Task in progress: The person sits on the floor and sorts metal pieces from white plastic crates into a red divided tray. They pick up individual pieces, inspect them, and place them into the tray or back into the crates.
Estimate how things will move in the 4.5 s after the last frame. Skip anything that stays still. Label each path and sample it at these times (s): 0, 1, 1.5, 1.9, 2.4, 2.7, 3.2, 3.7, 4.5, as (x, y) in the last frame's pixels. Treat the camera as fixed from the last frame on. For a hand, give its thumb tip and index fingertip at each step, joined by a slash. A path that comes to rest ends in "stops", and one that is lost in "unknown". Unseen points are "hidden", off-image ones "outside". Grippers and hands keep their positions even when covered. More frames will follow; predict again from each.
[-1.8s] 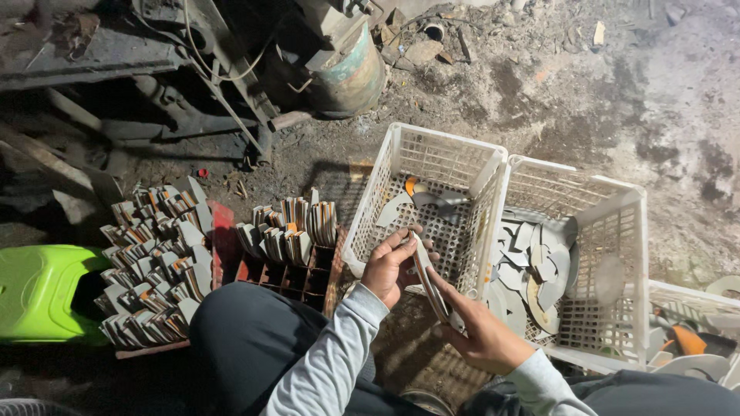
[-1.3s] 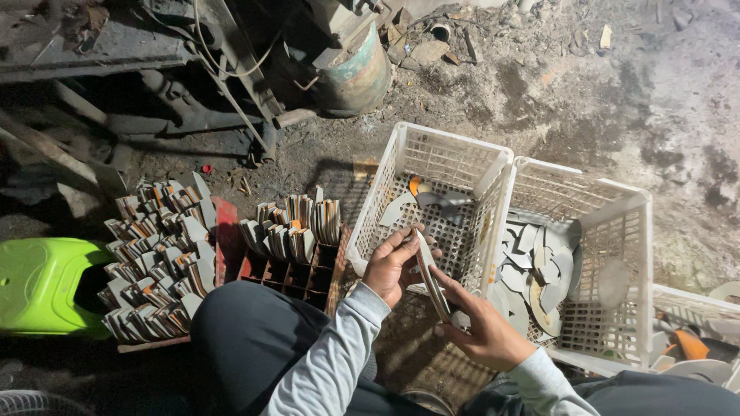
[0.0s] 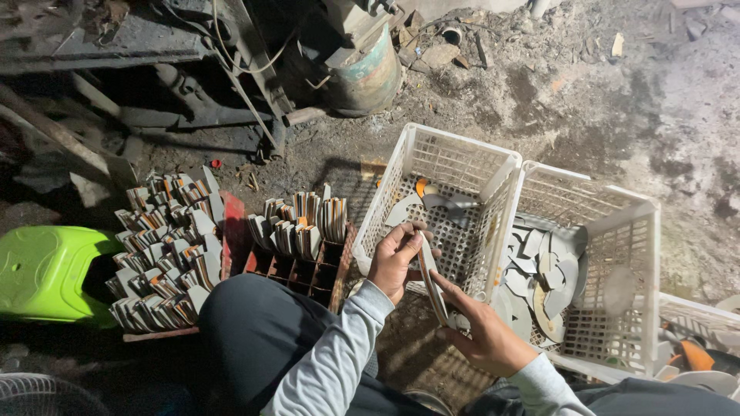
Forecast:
stack of curved grey and orange metal pieces: (432, 281) (429, 267) (417, 254) (303, 206) (311, 229) (308, 231) (308, 223) (332, 232) (332, 232)
left hand: (418, 235)/(426, 229) (426, 256)/(415, 246) (411, 242)/(401, 231) (299, 201)/(287, 188) (323, 237)/(315, 221) (320, 238)/(313, 211) (333, 232)/(305, 202) (432, 255)/(429, 225) (476, 265)/(476, 239)
right hand: (439, 335)/(434, 271) (446, 330)/(431, 275) (446, 306)/(464, 249) (456, 297)/(455, 259) (454, 297)/(447, 271) (451, 299)/(443, 275) (464, 305)/(456, 277) (593, 267)/(590, 258) (493, 269)/(501, 276)

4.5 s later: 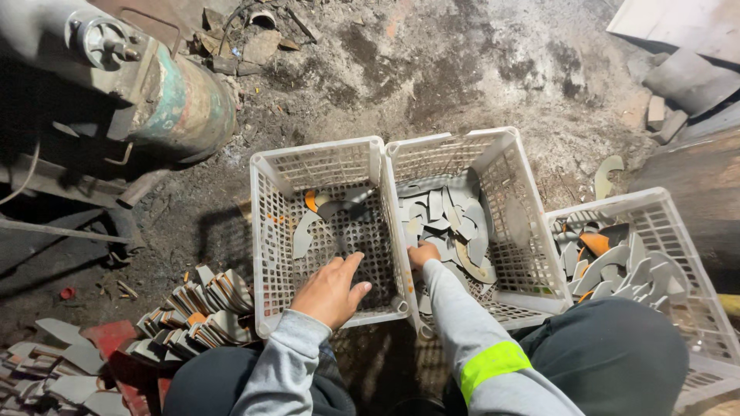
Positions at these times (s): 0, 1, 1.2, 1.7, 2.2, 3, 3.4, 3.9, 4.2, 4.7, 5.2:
stack of curved grey metal pieces: (423, 248) (431, 255) (427, 284) (391, 252) (406, 248) (384, 268) (402, 263) (386, 269) (391, 277) (396, 278) (387, 273)
left hand: (367, 287)/(357, 255) (424, 274)/(424, 281) (422, 290)/(421, 292) (373, 247)/(399, 260) (410, 260)/(398, 271) (365, 242)/(359, 231) (367, 246)/(378, 232) (371, 250)/(372, 225) (384, 261)/(383, 229) (385, 251)/(385, 221) (353, 237)/(366, 207)
right hand: (404, 243)/(414, 243) (441, 270)/(462, 239) (455, 276)/(457, 238) (487, 262)/(494, 252) (420, 292)/(420, 256) (431, 281)/(418, 276) (418, 292)/(421, 257) (406, 312)/(398, 273) (405, 322)/(399, 278) (405, 337)/(399, 268) (434, 302)/(433, 255)

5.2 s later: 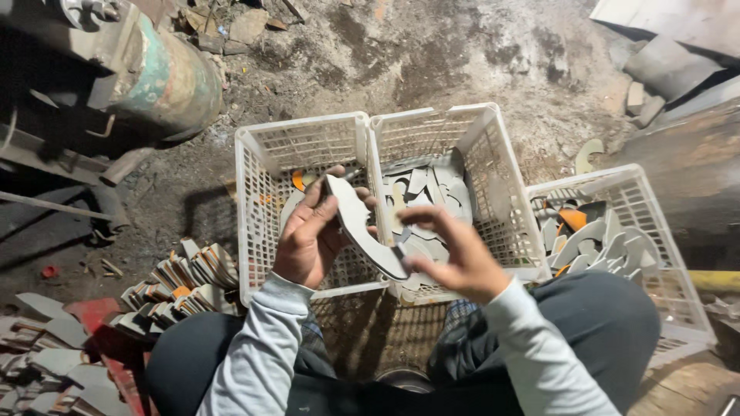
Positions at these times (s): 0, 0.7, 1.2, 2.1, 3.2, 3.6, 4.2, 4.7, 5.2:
stack of curved grey metal pieces: (362, 231) (359, 229) (169, 218) (218, 237) (338, 231) (329, 244) (337, 241) (331, 238) (322, 243)
dark metal piece with orange edge: hidden hidden (318, 196) (333, 201) (344, 230) (333, 243) (339, 241) (335, 238) (326, 242)
left hand: (329, 196)/(342, 168) (337, 197)/(347, 168) (155, 201)/(140, 172) (215, 223)/(206, 195) (322, 225)/(324, 196) (303, 203)/(311, 195) (321, 218)/(323, 189) (310, 211)/(313, 185) (294, 217)/(303, 188)
right hand: (407, 258)/(406, 213) (392, 270)/(384, 242) (337, 190)/(334, 186) (323, 199)/(332, 195) (354, 260)/(343, 225) (346, 279)/(335, 238) (347, 300)/(341, 234) (355, 301)/(344, 236) (346, 305)/(328, 251)

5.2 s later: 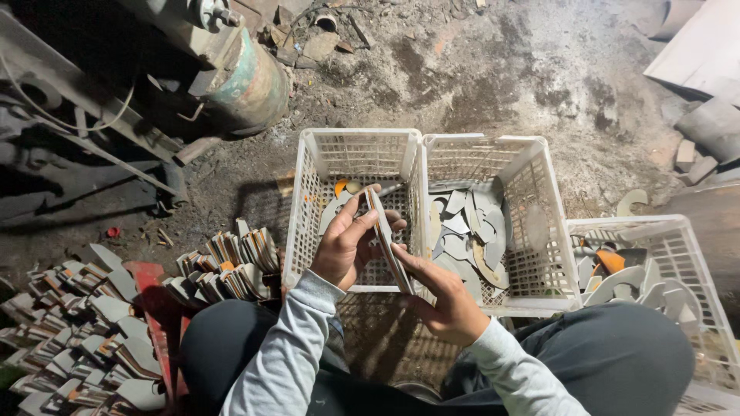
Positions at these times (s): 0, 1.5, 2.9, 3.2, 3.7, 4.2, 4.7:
stack of curved grey metal pieces: (388, 240) (242, 280) hidden hidden hidden hidden hidden
left hand: (370, 212)/(377, 189) (259, 289)/(230, 272) (387, 267)/(379, 237) (387, 268)/(379, 237) (394, 272)/(388, 243) (384, 298)/(382, 285) (332, 227)/(323, 217)
right hand: (401, 302)/(396, 247) (414, 271)/(405, 251) (482, 234)/(493, 221) (488, 231)/(494, 223) (469, 232)/(479, 221) (452, 304)/(447, 298) (433, 286)/(437, 262)

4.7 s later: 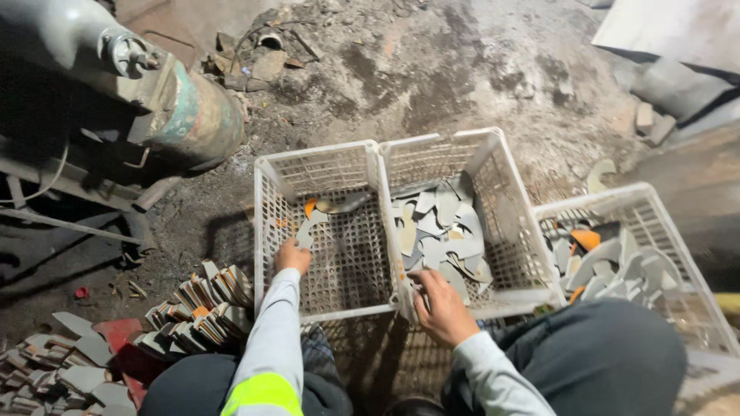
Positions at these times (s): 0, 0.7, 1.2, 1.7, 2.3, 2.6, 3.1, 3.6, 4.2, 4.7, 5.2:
few curved grey and dark metal pieces: (308, 228) (335, 225) (350, 215) (352, 152) hidden hidden hidden hidden hidden hidden hidden
white plastic crate: (325, 231) (325, 231) (325, 231) (325, 231) (329, 235) (332, 231) (303, 116) (339, 39) (324, 42) stops
white plastic crate with broken rim: (465, 223) (465, 223) (465, 223) (465, 223) (465, 223) (465, 223) (465, 223) (465, 223) (469, 222) (422, 214) (374, 226)
left hand: (308, 247)/(297, 238) (338, 240)/(314, 222) (340, 220)/(339, 215) (361, 174)/(359, 170) (275, 262)/(248, 258) (278, 282)/(266, 278) (241, 196)/(238, 179) (259, 60)/(229, 46) (403, 193)/(381, 186) (361, 233)/(360, 231) (311, 258)/(296, 216)
right hand: (410, 297)/(411, 272) (394, 307)/(396, 278) (393, 309)/(394, 284) (393, 300)/(399, 278) (381, 298)/(390, 277) (382, 300)/(390, 276) (380, 293)/(395, 260) (388, 299)/(397, 270) (388, 294)/(393, 277) (420, 290)/(425, 271) (673, 333)/(662, 312)

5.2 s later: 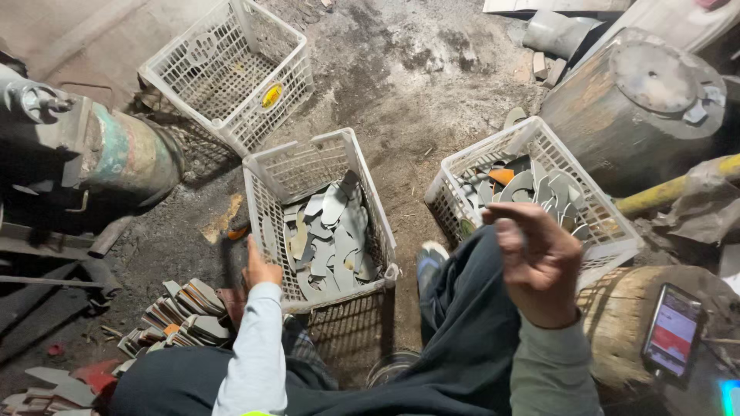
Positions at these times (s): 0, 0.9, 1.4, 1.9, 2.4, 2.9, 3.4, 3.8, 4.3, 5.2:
white plastic crate with broken rim: (318, 222) (332, 216) (344, 214) stops
white plastic crate: (532, 202) (532, 202) (532, 202) (532, 202) (532, 202) (532, 202) (532, 202) (532, 202) (539, 222) (478, 199)
bunch of curved grey metal plates: (563, 206) (563, 206) (563, 206) (584, 220) (571, 219) (605, 213) (541, 161) (367, 214) stops
left hand: (273, 268)/(248, 234) (294, 239)/(256, 211) (311, 251)/(310, 228) (344, 299)/(353, 266) (345, 270)/(345, 242) (326, 257)/(319, 231) (318, 249)/(309, 226) (312, 254)/(305, 229) (358, 218)/(355, 203) (403, 163)/(389, 159)
right hand: (502, 221)/(494, 208) (541, 219)/(529, 212) (525, 240)/(573, 224) (538, 254)/(572, 243) (563, 233)/(582, 230) (602, 219)/(613, 219) (529, 185)/(539, 163) (400, 207)/(406, 168) (602, 246)/(628, 238) (562, 239)/(607, 217)

